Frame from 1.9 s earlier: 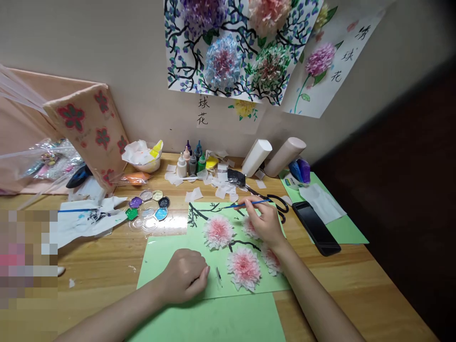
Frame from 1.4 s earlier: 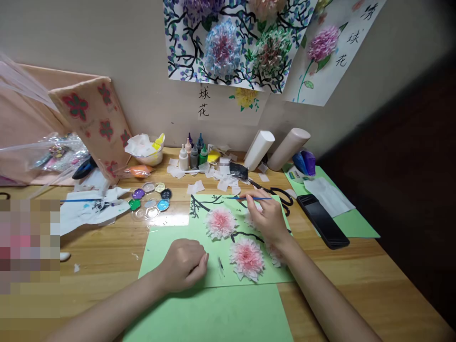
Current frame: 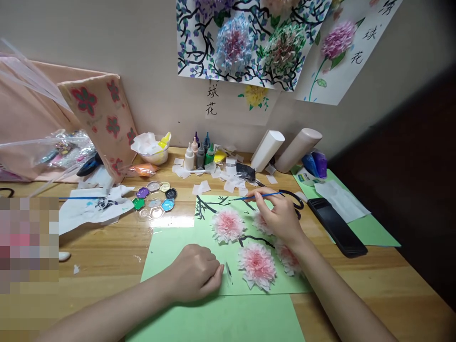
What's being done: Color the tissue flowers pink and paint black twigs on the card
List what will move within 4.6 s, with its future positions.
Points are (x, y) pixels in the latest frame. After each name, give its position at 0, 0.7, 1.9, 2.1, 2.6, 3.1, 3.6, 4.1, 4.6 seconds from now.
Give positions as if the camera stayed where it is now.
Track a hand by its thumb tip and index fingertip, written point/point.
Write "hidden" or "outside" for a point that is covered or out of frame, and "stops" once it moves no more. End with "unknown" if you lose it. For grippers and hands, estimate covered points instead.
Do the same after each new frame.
thin blue paintbrush: (254, 197) (254, 197) (254, 198) (253, 199) (255, 198) (248, 194) (177, 186) (247, 181) (258, 201)
right hand: (256, 194)/(248, 201) (253, 196)/(246, 200) (252, 197)/(247, 206) (252, 198)/(246, 206) (255, 197)/(250, 207) (242, 195)/(233, 195) (176, 185)/(172, 190) (244, 185)/(237, 184) (260, 201)/(251, 205)

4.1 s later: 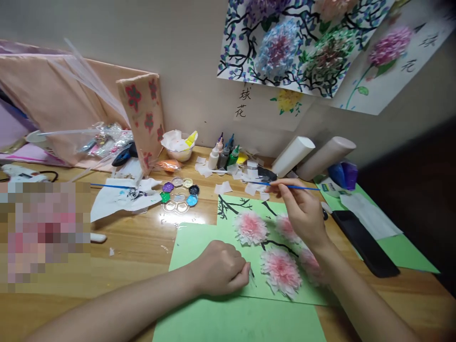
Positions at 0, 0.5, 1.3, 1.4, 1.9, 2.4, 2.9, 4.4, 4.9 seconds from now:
thin blue paintbrush: (283, 185) (290, 206) (285, 207) (285, 207) (286, 207) (263, 189) (207, 186) (280, 202) (282, 202)
right hand: (279, 188)/(270, 187) (292, 206)/(281, 209) (285, 206)/(276, 211) (285, 206)/(276, 211) (288, 205)/(280, 211) (260, 190)/(248, 190) (204, 189)/(199, 192) (281, 200)/(271, 207) (284, 199)/(274, 207)

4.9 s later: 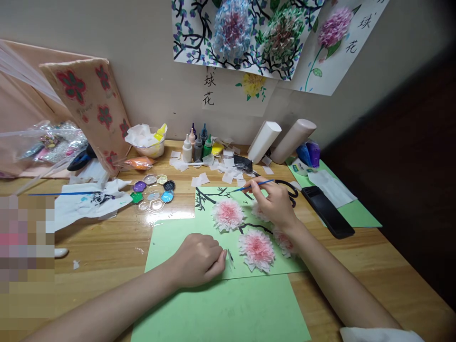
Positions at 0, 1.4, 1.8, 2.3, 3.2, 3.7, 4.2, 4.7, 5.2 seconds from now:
thin blue paintbrush: (251, 186) (252, 186) (252, 188) (253, 187) (253, 186) (252, 185) (250, 178) (175, 176) (173, 179)
right hand: (252, 184)/(245, 192) (254, 183)/(248, 192) (253, 185)/(248, 194) (254, 184)/(249, 194) (255, 181)/(249, 191) (253, 181)/(248, 190) (252, 175)/(241, 176) (173, 173)/(171, 180) (169, 181)/(168, 185)

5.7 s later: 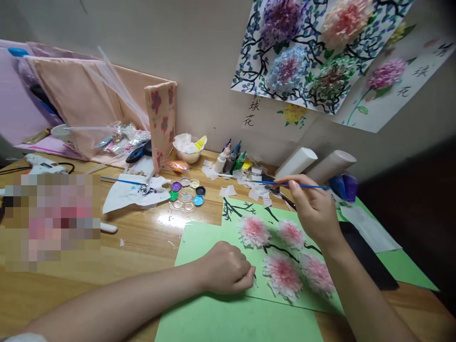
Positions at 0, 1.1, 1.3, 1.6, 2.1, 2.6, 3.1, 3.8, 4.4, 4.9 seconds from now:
thin blue paintbrush: (291, 184) (283, 207) (282, 207) (282, 207) (282, 208) (280, 208) (284, 206) (286, 204) (297, 203) (296, 206)
right hand: (288, 183)/(275, 185) (282, 205)/(275, 210) (281, 205)/(274, 210) (280, 206)/(273, 210) (281, 207)/(274, 212) (279, 206)/(272, 211) (284, 202)/(275, 207) (288, 202)/(280, 208) (298, 203)/(286, 203) (299, 206)/(288, 204)

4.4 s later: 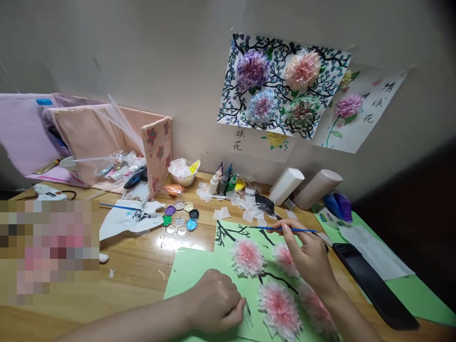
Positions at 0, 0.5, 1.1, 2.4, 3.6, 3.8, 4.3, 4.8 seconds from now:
thin blue paintbrush: (282, 229) (281, 233) (282, 237) (290, 232) (291, 234) (290, 234) (276, 231) (271, 231)
right hand: (282, 229)/(273, 229) (283, 232)/(273, 231) (281, 235)/(271, 234) (289, 230)/(280, 233) (291, 233)/(281, 235) (287, 232)/(277, 233) (275, 229)/(267, 233) (270, 228)/(263, 234)

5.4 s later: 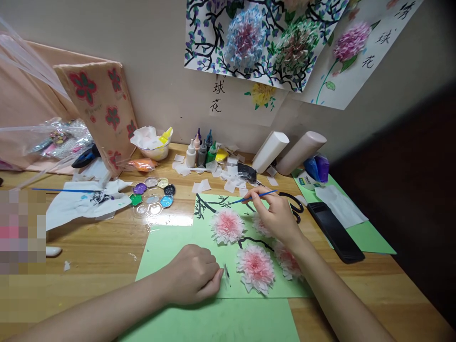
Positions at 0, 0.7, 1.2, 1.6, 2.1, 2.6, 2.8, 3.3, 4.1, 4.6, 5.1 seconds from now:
thin blue paintbrush: (252, 198) (251, 200) (253, 198) (252, 199) (251, 199) (255, 198) (220, 198) (176, 187) (242, 196) (241, 203) (249, 201)
left hand: (219, 271)/(207, 283) (220, 270)/(206, 282) (220, 271)/(206, 283) (220, 271)/(206, 283) (220, 271)/(207, 283) (220, 272)/(206, 283) (220, 275)/(207, 284) (221, 279)/(208, 285) (224, 297)/(217, 291) (218, 286)/(215, 291) (226, 284)/(215, 289)
right hand: (252, 194)/(247, 204) (249, 197)/(244, 205) (251, 196)/(246, 206) (251, 195)/(246, 205) (249, 196)/(244, 205) (254, 196)/(244, 197) (221, 199)/(212, 201) (174, 187)/(171, 191) (242, 193)/(235, 195) (241, 202)/(234, 205) (254, 196)/(241, 201)

